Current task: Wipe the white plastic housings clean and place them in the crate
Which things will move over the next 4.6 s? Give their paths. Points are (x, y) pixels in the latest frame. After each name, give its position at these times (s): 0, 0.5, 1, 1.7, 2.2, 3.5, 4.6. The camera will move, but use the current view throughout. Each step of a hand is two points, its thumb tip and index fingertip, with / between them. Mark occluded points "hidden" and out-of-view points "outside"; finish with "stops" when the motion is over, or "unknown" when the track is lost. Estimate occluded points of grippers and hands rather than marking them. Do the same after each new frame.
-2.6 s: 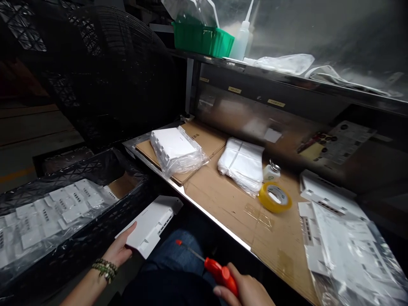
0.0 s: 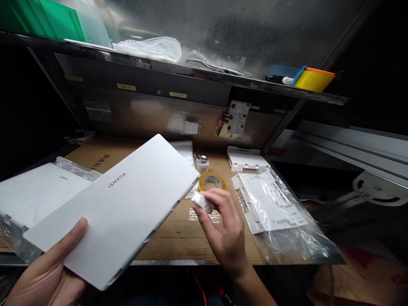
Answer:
white plastic Huawei housing: hidden hidden (141, 217) (161, 214) (160, 218) (160, 216) (161, 214)
small white wipe: (201, 201) (195, 197) (233, 193) (165, 223) (176, 217) (172, 223) (235, 192)
right hand: (201, 208)/(202, 195) (204, 203)/(202, 195) (231, 200)/(234, 191) (174, 227)/(170, 217) (186, 215)/(181, 210) (179, 227)/(173, 220) (232, 197)/(236, 190)

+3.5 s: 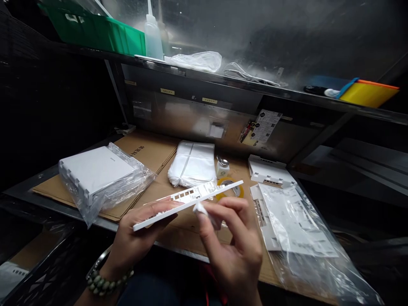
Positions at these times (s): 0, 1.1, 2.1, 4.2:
white plastic Huawei housing: (186, 204) (189, 202) (187, 197) (180, 224)
small white wipe: (201, 210) (262, 195) (164, 248) (242, 192)
left hand: (172, 216)/(178, 207) (179, 216)/(176, 206) (170, 186)/(190, 181) (151, 219)/(150, 195)
right hand: (206, 215)/(202, 207) (259, 200)/(263, 194) (166, 250)/(164, 238) (245, 196)/(242, 190)

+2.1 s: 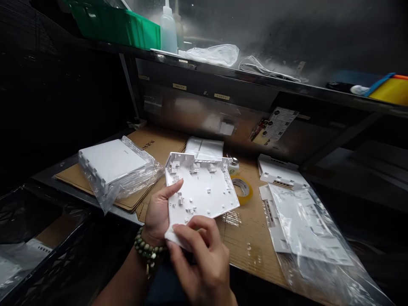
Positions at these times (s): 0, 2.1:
white plastic Huawei housing: (199, 192) (190, 218)
small white wipe: (178, 239) (255, 190)
left hand: (183, 180)/(202, 177) (163, 210)/(161, 188)
right hand: (181, 241)/(179, 230) (259, 195)/(255, 188)

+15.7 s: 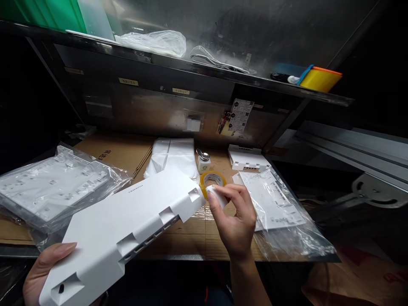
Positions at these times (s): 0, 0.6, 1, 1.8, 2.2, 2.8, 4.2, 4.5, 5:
white plastic Huawei housing: hidden hidden (148, 223) (149, 225) (153, 222) (159, 218) (159, 220) (165, 226) (180, 213)
small white wipe: (215, 196) (207, 204) (186, 221) (183, 229) (216, 214) (180, 236) (239, 205) (229, 205) (262, 203)
right hand: (211, 195)/(211, 189) (205, 208)/(207, 194) (184, 223)/(184, 215) (183, 225)/(180, 220) (212, 216)/(215, 210) (177, 237)/(177, 228) (240, 204)/(239, 198) (232, 204)/(227, 199) (267, 203)/(261, 196)

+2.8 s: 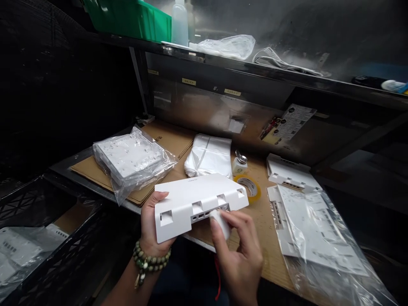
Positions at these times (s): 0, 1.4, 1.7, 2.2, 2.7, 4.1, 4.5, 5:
white plastic Huawei housing: (199, 201) (199, 203) (202, 210) (218, 204) (222, 205) (212, 186) (185, 192) (187, 202)
small white wipe: (220, 223) (282, 217) (267, 214) (313, 225) (313, 228) (210, 233) (260, 217) (272, 211)
left hand: (171, 194)/(178, 184) (141, 184)/(175, 172) (154, 188)/(179, 178) (209, 208)/(207, 202) (206, 209)/(211, 204) (193, 170)/(213, 163) (157, 176)/(170, 170) (164, 175)/(175, 181)
right hand: (216, 223)/(219, 215) (285, 216)/(282, 210) (273, 213)/(264, 208) (321, 227)/(312, 217) (310, 231)/(309, 219) (210, 231)/(209, 223) (259, 218)/(257, 209) (268, 209)/(266, 203)

